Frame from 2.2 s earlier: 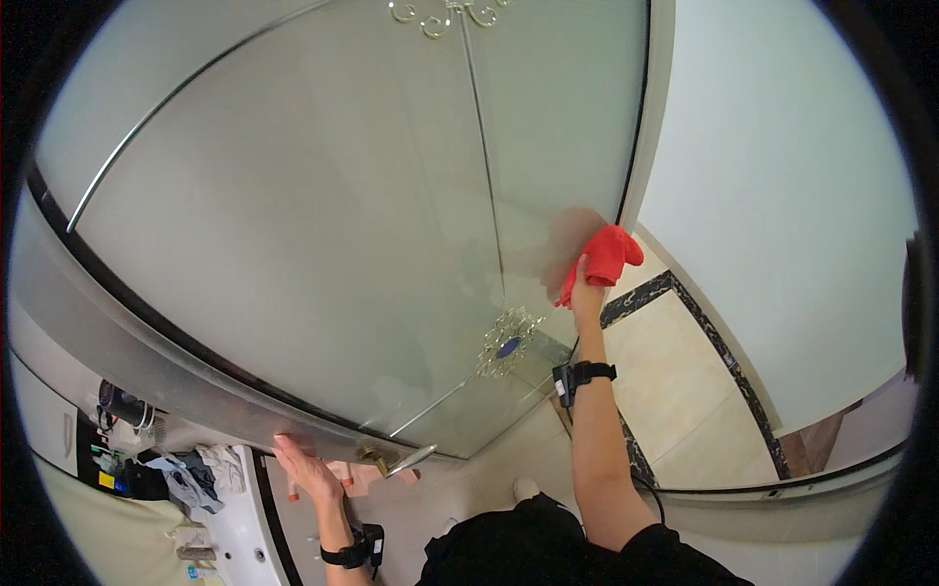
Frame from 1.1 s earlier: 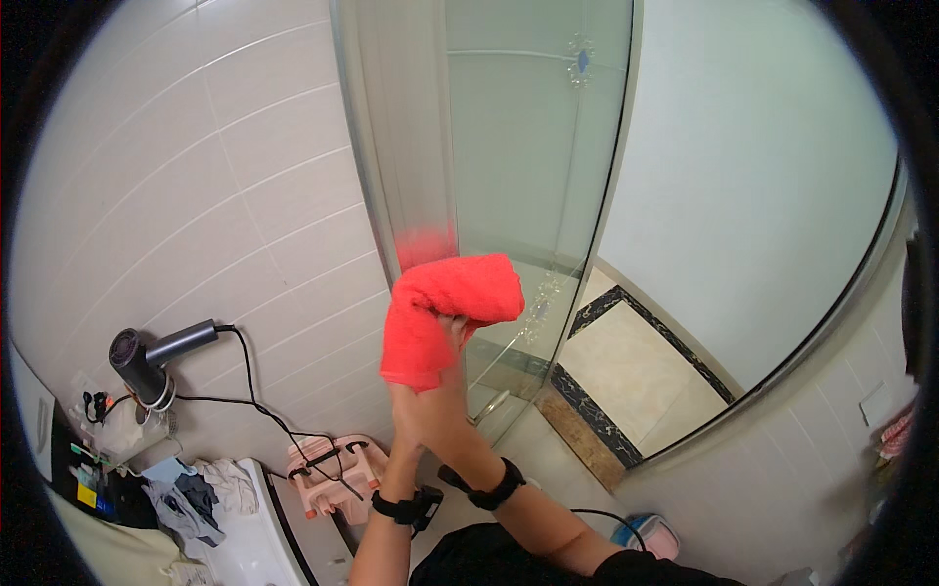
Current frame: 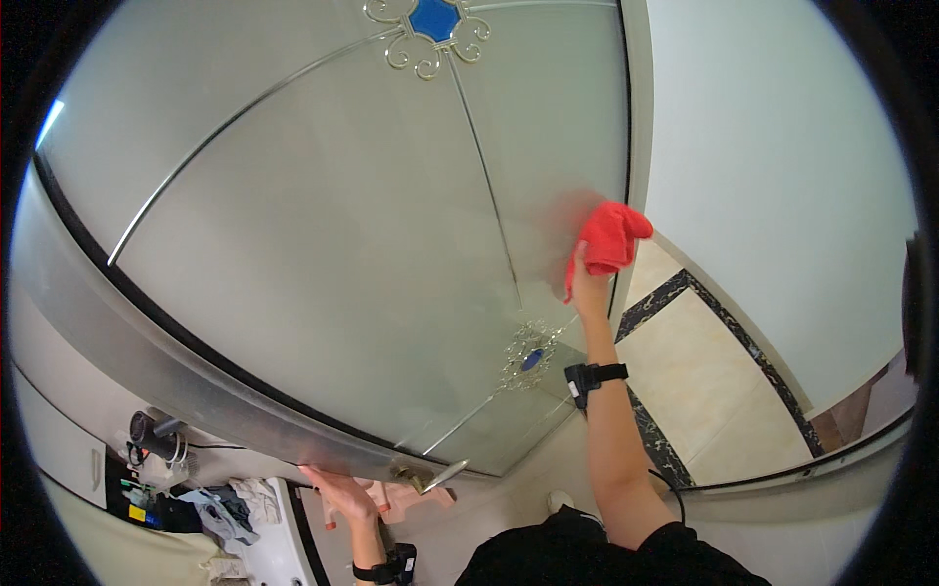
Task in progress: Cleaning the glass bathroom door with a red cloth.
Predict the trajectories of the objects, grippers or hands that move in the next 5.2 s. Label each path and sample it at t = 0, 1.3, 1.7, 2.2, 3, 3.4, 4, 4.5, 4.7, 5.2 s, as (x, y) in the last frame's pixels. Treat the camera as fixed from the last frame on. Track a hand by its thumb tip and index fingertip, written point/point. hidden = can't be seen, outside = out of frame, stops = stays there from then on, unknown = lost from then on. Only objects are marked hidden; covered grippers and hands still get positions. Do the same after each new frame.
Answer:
red cloth: (610, 237) (342, 428) (435, 435) (612, 244) (376, 400) (436, 460) (600, 306) (650, 129) (644, 189) (555, 368)
frosted glass door with metal frame: (411, 242) hidden (409, 266) (401, 224) (388, 269) (394, 293) (421, 216) (407, 223) (407, 226) (413, 268)
right hand: (576, 247)/(586, 244) (316, 472)/(329, 443) (397, 439)/(417, 427) (584, 244)/(582, 260) (360, 447)/(358, 415) (404, 477)/(421, 454) (580, 305)/(588, 304) (617, 137)/(628, 136) (616, 195)/(626, 189) (536, 375)/(537, 371)

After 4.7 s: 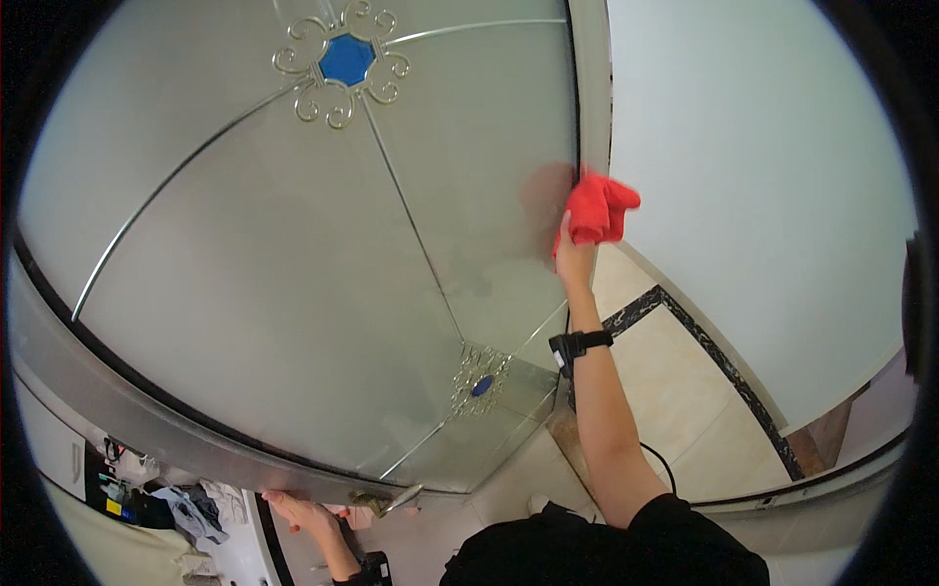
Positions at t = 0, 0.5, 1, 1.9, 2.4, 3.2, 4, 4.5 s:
red cloth: (597, 208) (500, 384) (495, 504) (523, 559) (556, 553) (534, 543) (574, 545) (527, 563)
frosted glass door with metal frame: (359, 242) (356, 284) (317, 393) (459, 537) (507, 317) (448, 317) (426, 336) (448, 335)
left hand: (267, 491)/(261, 472) (279, 483)/(276, 467) (299, 495)/(301, 477) outside (502, 516)/(501, 502) (489, 505)/(487, 495) (482, 515)/(477, 492) (487, 523)/(487, 503)
right hand: (566, 214)/(579, 208) (479, 391)/(484, 387) (482, 509)/(497, 492) (504, 560)/(517, 549) (535, 557)/(546, 548) (526, 538)/(540, 517) (597, 530)/(587, 521) (524, 564)/(517, 551)

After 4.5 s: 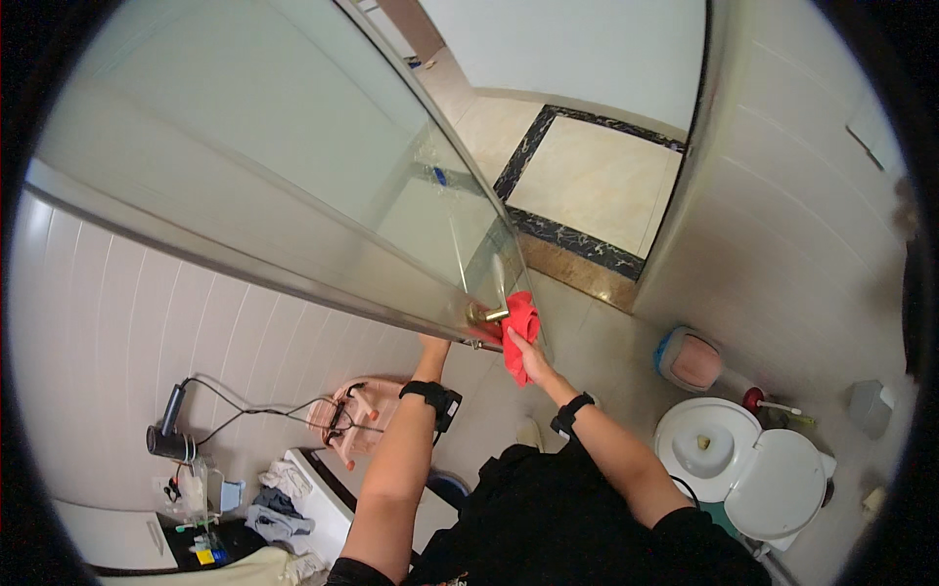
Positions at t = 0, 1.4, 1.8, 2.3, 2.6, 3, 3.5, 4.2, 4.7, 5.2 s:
red cloth: (521, 330) (500, 311) (512, 328) (510, 304) (486, 286) (372, 227) (453, 274) (361, 255) (513, 339) (577, 325)
frosted glass door with metal frame: (323, 168) (400, 88) (384, 105) (405, 82) (401, 64) (374, 15) (353, 60) (272, 97) (309, 154) (331, 154)
left hand: (455, 306)/(446, 291) (459, 276)/(464, 291) (454, 274)/(460, 289) (463, 273)/(468, 288) (469, 273)/(479, 286) (467, 272)/(473, 284) (474, 281)/(479, 288) (464, 312)/(466, 311) (460, 299)/(453, 293) (463, 304)/(453, 293)
right hand: (515, 327)/(508, 326) (503, 315)/(513, 286) (540, 317)/(524, 293) (469, 327)/(524, 273) (430, 322)/(472, 275) (335, 265)/(361, 203) (422, 306)/(475, 257) (349, 306)/(393, 224) (514, 371)/(521, 337) (560, 336)/(562, 324)

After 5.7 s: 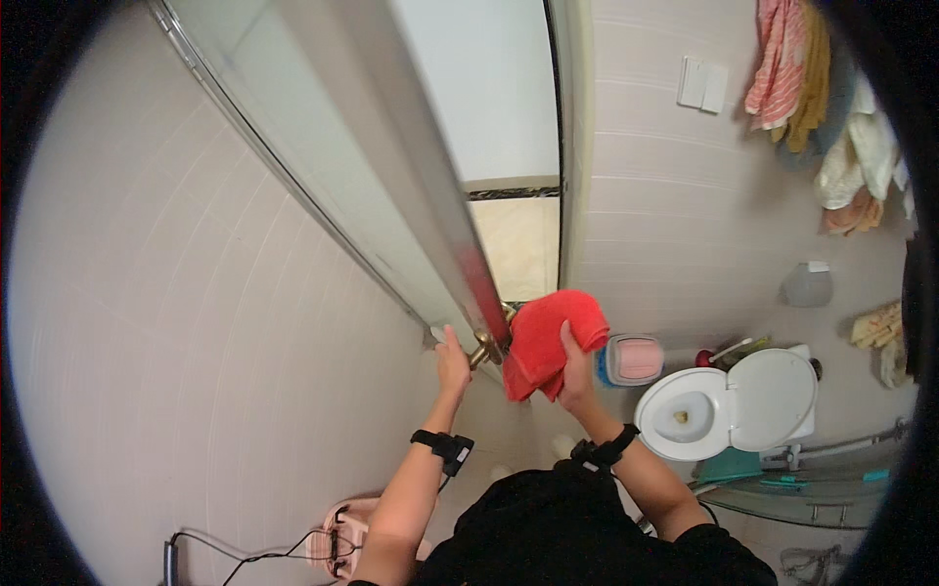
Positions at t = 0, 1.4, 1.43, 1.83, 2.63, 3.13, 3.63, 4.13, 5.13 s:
red cloth: (549, 340) (559, 251) (560, 259) (577, 171) (578, 304) (583, 297) (565, 286) (532, 64) (508, 83)
frosted glass door with metal frame: (359, 161) (367, 116) (371, 117) (380, 135) (405, 141) (376, 136) (366, 128) (382, 114) (406, 102)
left hand: (449, 330)/(458, 350) (518, 288)/(509, 277) (518, 289)/(508, 278) (517, 290)/(507, 275) (514, 312)/(507, 286) (510, 307)/(501, 282) (506, 314)/(499, 282) (506, 320)/(505, 288) (507, 312)/(513, 282)
right hand: (566, 324)/(554, 316) (533, 260)/(539, 244) (536, 270)/(539, 260) (541, 190)/(545, 189) (574, 294)/(574, 290) (580, 294)/(582, 290) (568, 277)/(562, 277) (488, 125)/(499, 87) (492, 120)/(482, 87)

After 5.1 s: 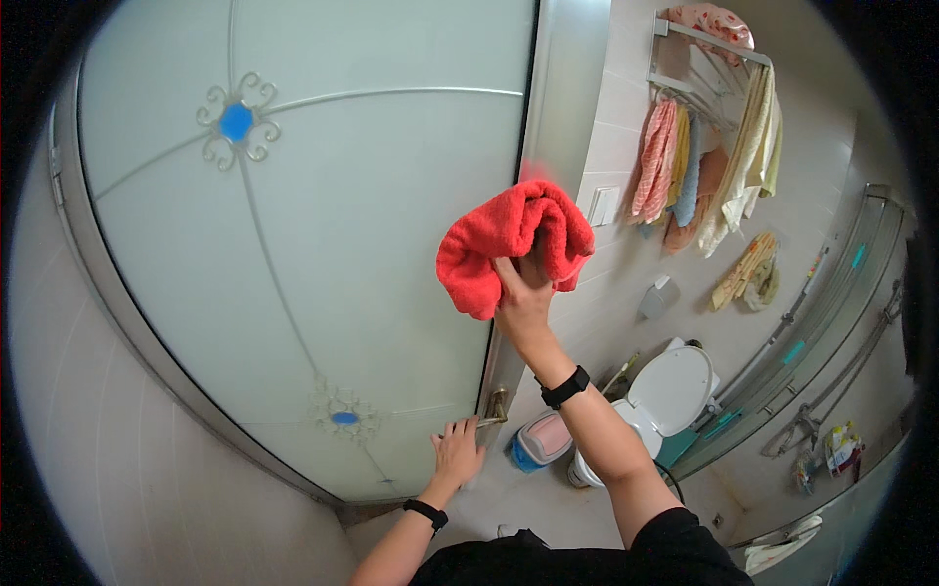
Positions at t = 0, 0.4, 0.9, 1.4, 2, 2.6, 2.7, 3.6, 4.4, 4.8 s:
red cloth: (511, 239) (487, 354) (488, 148) (472, 351) (507, 173) (498, 348) (514, 309) (489, 354) (495, 360) (495, 207)
frosted glass door with metal frame: (308, 256) (307, 255) (285, 259) (299, 262) (316, 262) (333, 264) (325, 265) (312, 280) (307, 275) (309, 272)
left hand: (480, 446)/(474, 419) (472, 419)/(460, 397) (468, 407)/(455, 387) (469, 405)/(456, 383) (478, 428)/(467, 400) (484, 435)/(471, 411) (483, 436)/(470, 411) (479, 419)/(463, 402) (480, 423)/(469, 399) (478, 428)/(470, 403)
right hand: (486, 275)/(491, 244) (484, 375)/(477, 354) (475, 192)/(478, 149) (476, 372)/(463, 351) (485, 215)/(497, 171) (499, 373)/(491, 355) (511, 338)/(507, 324) (504, 364)/(482, 354) (512, 367)/(489, 360) (493, 254)/(474, 220)

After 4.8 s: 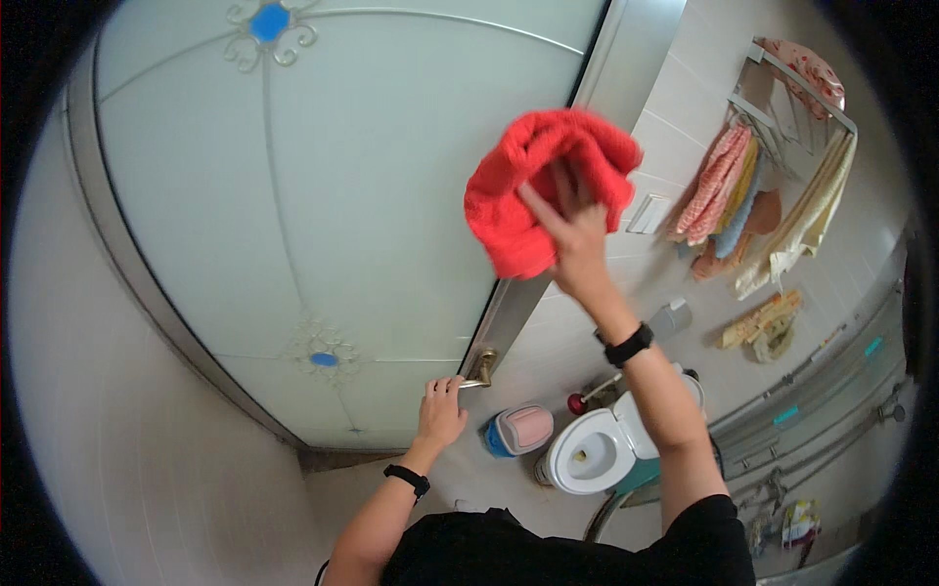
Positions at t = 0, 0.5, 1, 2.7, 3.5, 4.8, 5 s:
red cloth: (546, 182) (504, 286) (481, 341) (477, 380) (467, 392) (311, 454) (301, 516)
frosted glass door with metal frame: (323, 205) (336, 204) (308, 213) (329, 227) (354, 274) (325, 228) (322, 237)
left hand: (462, 409)/(459, 380) (462, 408)/(457, 380) (461, 404)/(454, 379) (486, 410)/(468, 378) (456, 394)/(445, 390) (318, 452)/(309, 449) (294, 508)/(287, 511)
right hand: (530, 233)/(520, 190) (520, 307)/(495, 280) (490, 361)/(475, 342) (514, 352)/(530, 329) (490, 354)/(494, 343) (494, 361)/(496, 352) (496, 366)/(498, 359)

